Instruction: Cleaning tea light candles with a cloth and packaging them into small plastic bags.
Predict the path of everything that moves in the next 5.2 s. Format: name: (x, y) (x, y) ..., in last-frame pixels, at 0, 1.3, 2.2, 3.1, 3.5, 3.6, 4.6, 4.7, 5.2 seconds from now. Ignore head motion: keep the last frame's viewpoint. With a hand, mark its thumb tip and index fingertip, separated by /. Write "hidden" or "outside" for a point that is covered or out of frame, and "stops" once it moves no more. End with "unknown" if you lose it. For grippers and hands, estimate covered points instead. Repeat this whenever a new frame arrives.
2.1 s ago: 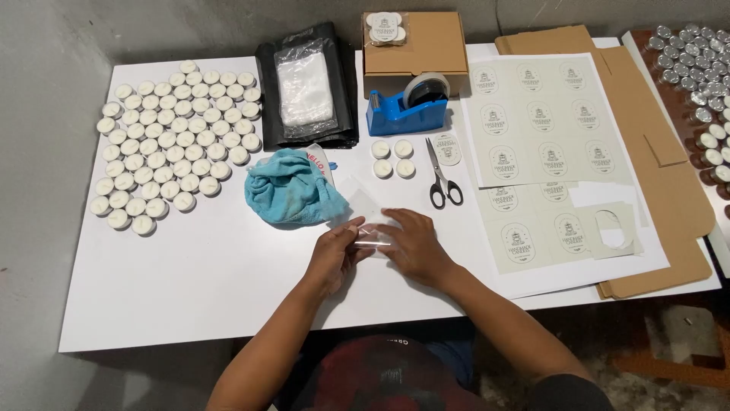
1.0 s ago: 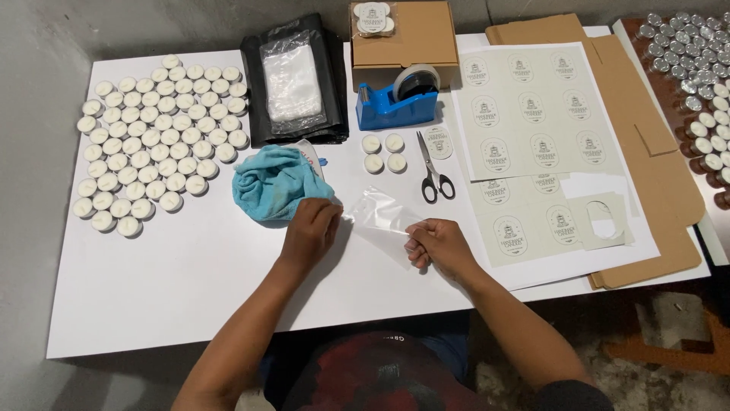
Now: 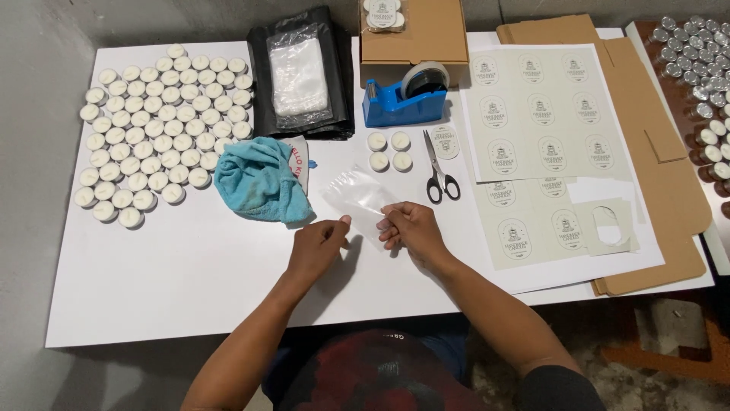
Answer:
white tea light candle: (401, 161) (401, 161) (413, 179) (395, 205) (387, 209) (384, 211) (362, 214) (360, 215) (357, 209)
left hand: (349, 218)/(348, 234) (347, 204)/(356, 207) (343, 198)/(354, 201) (344, 198)/(355, 202) (346, 200)/(355, 202) (347, 201)/(357, 202) (349, 209)/(348, 196) (350, 211)/(343, 192) (357, 214)/(342, 185)
right hand: (387, 212)/(382, 214) (403, 175)/(418, 158) (408, 191)/(421, 176) (392, 218)/(401, 199) (385, 220)/(395, 203) (381, 224)/(391, 207) (373, 224)/(368, 203) (371, 225)/(370, 207) (375, 221)/(370, 213)

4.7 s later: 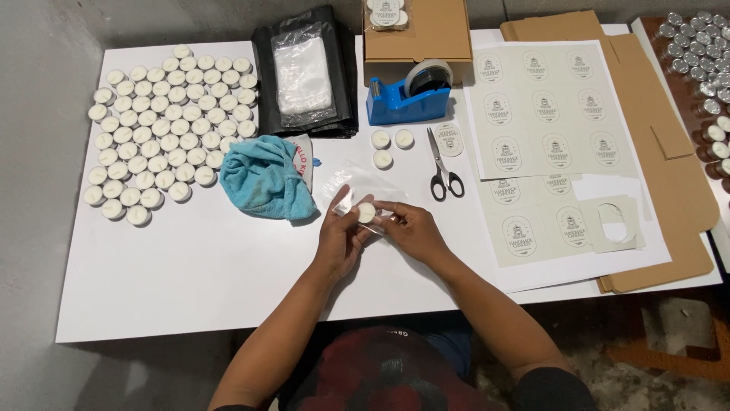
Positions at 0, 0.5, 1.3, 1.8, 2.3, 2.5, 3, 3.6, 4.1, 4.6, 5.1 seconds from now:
white tea light candle: (365, 212) (362, 207) (350, 194) (344, 196) (338, 194) (334, 193) (334, 193) (334, 192) (333, 192) (336, 192) (340, 195)
white tea light candle: (404, 139) (404, 139) (404, 139) (404, 139) (404, 139) (404, 139) (404, 139) (405, 141) (422, 178) (394, 211) (379, 203)
left hand: (355, 209)/(348, 190) (362, 212)/(346, 183) (327, 193)/(343, 179) (327, 194)/(348, 181) (321, 193)/(342, 180) (315, 192)/(335, 178) (315, 193)/(336, 177) (315, 192)/(335, 179) (302, 193)/(335, 178) (306, 193)/(338, 180) (310, 195)/(341, 181)
right hand: (376, 223)/(375, 205) (380, 219)/(375, 210) (384, 227)/(365, 204) (382, 228)/(361, 204) (405, 229)/(384, 206) (421, 218)/(400, 203) (409, 152)/(418, 131) (406, 153)/(414, 136) (421, 191)/(433, 176) (396, 224)/(405, 208) (378, 214)/(392, 198)

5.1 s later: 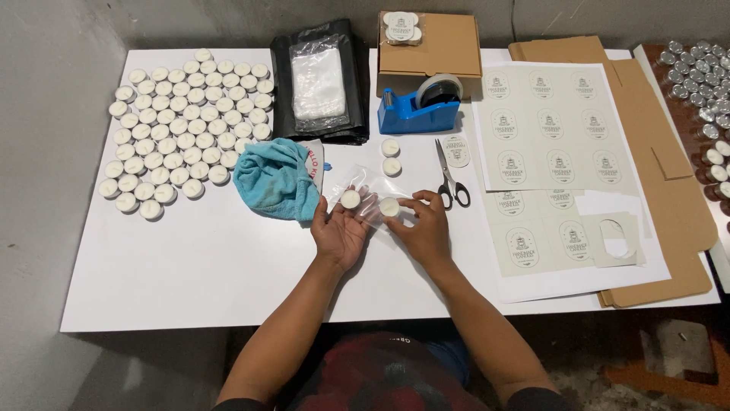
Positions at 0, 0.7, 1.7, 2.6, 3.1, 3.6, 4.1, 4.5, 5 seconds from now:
white tea light candle: (389, 207) (384, 200) (370, 190) (351, 179) (350, 180) (350, 176) (351, 178) (353, 180) (357, 182)
white tea light candle: (391, 167) (391, 167) (391, 167) (391, 167) (390, 167) (417, 203) (409, 213) (396, 211) (389, 214)
right hand: (386, 219)/(400, 203) (381, 216)/(397, 196) (386, 218)/(380, 202) (410, 191)/(410, 179) (385, 177)/(397, 161) (412, 216)/(424, 198) (405, 228)/(415, 206) (390, 226)/(400, 205) (386, 231)/(391, 206)

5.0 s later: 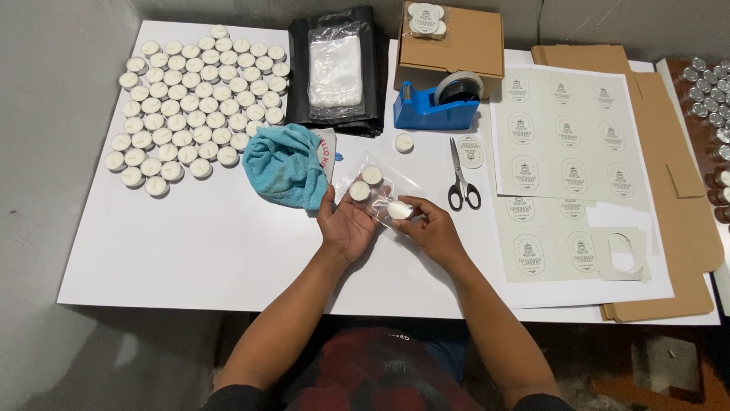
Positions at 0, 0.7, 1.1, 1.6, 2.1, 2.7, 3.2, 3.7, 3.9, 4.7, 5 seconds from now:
small clear plastic bag: (380, 195) (384, 197) (386, 197) (383, 198) (371, 207) (367, 215) (364, 212) (368, 210) (370, 206) (386, 203) (391, 207)
white tea light candle: (359, 191) (365, 192) (366, 193) (364, 193) (351, 198) (345, 207) (343, 207) (347, 205) (349, 199) (363, 194) (369, 198)
white tea light candle: (372, 175) (378, 177) (380, 178) (378, 177) (364, 182) (359, 192) (356, 191) (359, 189) (362, 183) (377, 178) (383, 182)
white tea light candle: (399, 210) (390, 207) (385, 207) (381, 205) (367, 211) (360, 221) (358, 219) (362, 218) (365, 211) (380, 206) (385, 211)
white tea light candle: (404, 143) (404, 143) (404, 143) (404, 143) (404, 143) (403, 142) (410, 161) (431, 197) (433, 213) (418, 220) (418, 217)
left hand: (329, 186)/(362, 176) (335, 187)/(367, 178) (336, 189)/(368, 180) (334, 188)/(366, 177) (322, 195)/(352, 181) (317, 205)/(347, 190) (315, 204)/(345, 189) (319, 202)/(348, 188) (322, 196)/(351, 183) (336, 188)/(367, 177) (343, 193)/(372, 181)
right hand: (395, 227)/(402, 202) (387, 222)/(393, 189) (387, 218)/(395, 192) (396, 217)/(391, 205) (422, 211)/(429, 193) (397, 156)/(412, 136) (404, 174)/(417, 154) (423, 210)/(438, 190) (426, 228)/(442, 207) (410, 235)/(424, 213) (410, 232)/(424, 210)

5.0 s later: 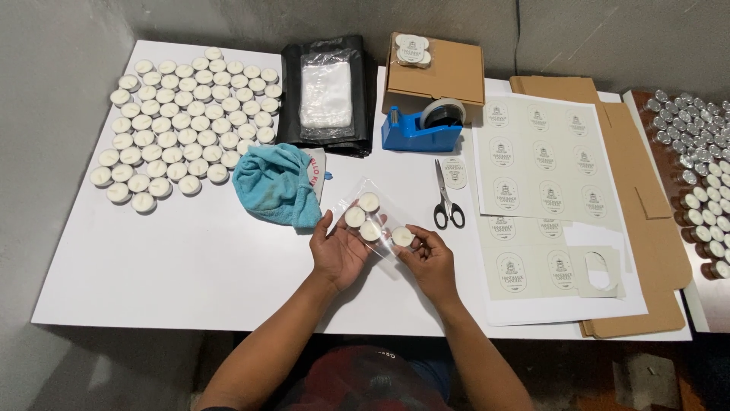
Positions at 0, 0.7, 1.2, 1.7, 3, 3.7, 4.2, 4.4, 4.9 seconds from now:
white tea light candle: (355, 217) (364, 224) (364, 226) (364, 223) (362, 206) (369, 198) stops
white tea light candle: (368, 202) (379, 210) (379, 211) (378, 208) (379, 199) (388, 194) (387, 201) stops
white tea light candle: (370, 231) (380, 238) (380, 241) (379, 238) (369, 222) (371, 215) (370, 223) stops
white tea light candle: (401, 236) (399, 231) (395, 227) (391, 224) (386, 214) (390, 210) (388, 219) stops
left hand: (329, 212)/(358, 201) (340, 220)/(365, 211) (340, 221)/(367, 210) (340, 218)/(368, 208) (353, 194)/(373, 198) (358, 205)/(341, 190) (361, 233)/(355, 212) (354, 238)/(352, 216) (354, 244)/(352, 225)
right hand: (394, 251)/(408, 229) (393, 247)/(411, 216) (397, 242)/(407, 218) (398, 242)/(405, 224) (404, 220)/(403, 218) (404, 221)/(405, 216) (397, 241)/(403, 230) (428, 212)/(429, 210) (455, 185)/(458, 157)

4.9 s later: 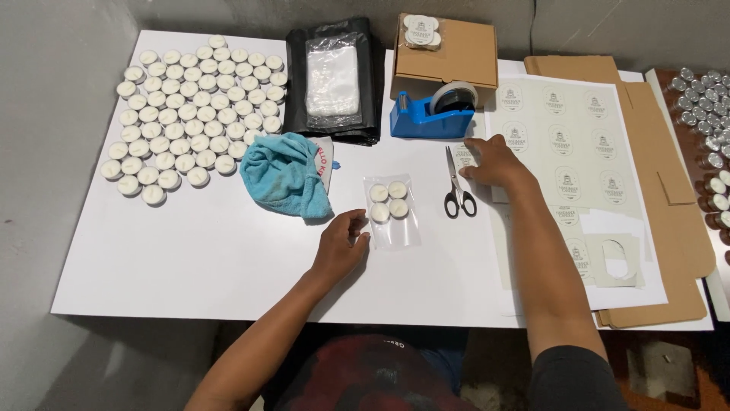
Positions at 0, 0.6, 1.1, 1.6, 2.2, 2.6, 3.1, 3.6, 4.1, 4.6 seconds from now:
small clear plastic bag: (391, 211) (391, 211) (393, 211) (395, 210) (395, 212) (398, 214) (403, 217) stops
white tea light candle: (379, 193) (379, 193) (379, 193) (378, 195) (378, 195) (380, 196) (377, 208) (380, 217) stops
white tea light candle: (397, 190) (397, 190) (398, 190) (396, 189) (396, 188) (397, 189) (389, 195) stops
white tea light candle: (380, 212) (380, 212) (384, 212) (384, 213) (384, 212) (386, 213) (394, 221) (398, 227) stops
oval printed label: (464, 158) (479, 154) (425, 196) (440, 204) (424, 259) (412, 251) (422, 234) (417, 221) (405, 216) (403, 216)
left hand: (364, 234)/(361, 215) (371, 230)/(369, 219) (379, 235)/(370, 220) (373, 238)/(376, 228) (380, 240)/(380, 227) (363, 195)/(380, 171) (355, 218)/(376, 185) (356, 220)/(371, 191) (363, 215)/(375, 197) (364, 213)/(376, 198)
right hand: (467, 172)/(470, 143) (472, 167)/(477, 150) (429, 203)/(421, 196) (441, 219)/(451, 198) (438, 264)/(439, 255) (426, 259)/(429, 252) (439, 248)/(442, 234) (438, 232)/(449, 222) (428, 225)/(443, 215) (441, 230)/(440, 227)

